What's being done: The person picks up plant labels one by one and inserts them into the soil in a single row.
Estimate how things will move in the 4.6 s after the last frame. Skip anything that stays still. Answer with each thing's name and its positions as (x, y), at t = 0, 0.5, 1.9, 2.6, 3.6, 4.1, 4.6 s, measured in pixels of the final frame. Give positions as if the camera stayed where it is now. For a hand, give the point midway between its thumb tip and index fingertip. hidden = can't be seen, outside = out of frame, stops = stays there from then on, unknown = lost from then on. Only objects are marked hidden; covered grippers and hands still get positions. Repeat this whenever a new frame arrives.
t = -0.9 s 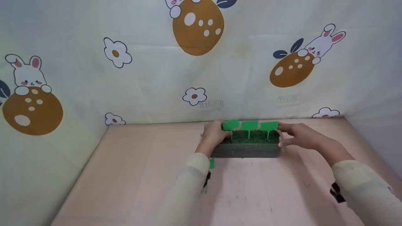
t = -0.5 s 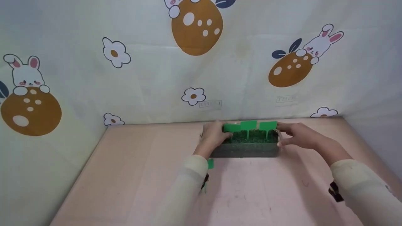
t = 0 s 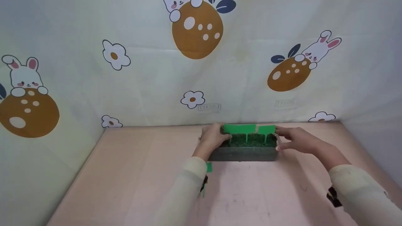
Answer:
green T-shaped plant label: (209, 168) (209, 168) (209, 168) (209, 168) (206, 169) (209, 170) (205, 152)
left hand: (229, 134) (227, 130) (223, 127) (209, 125) (198, 179) (198, 182) (197, 165)

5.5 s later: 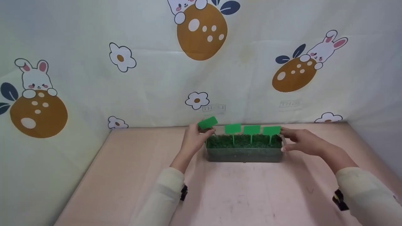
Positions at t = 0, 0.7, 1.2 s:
green T-shaped plant label: (209, 124) (216, 132) (216, 132)
left hand: (211, 129) (216, 134) (215, 137)

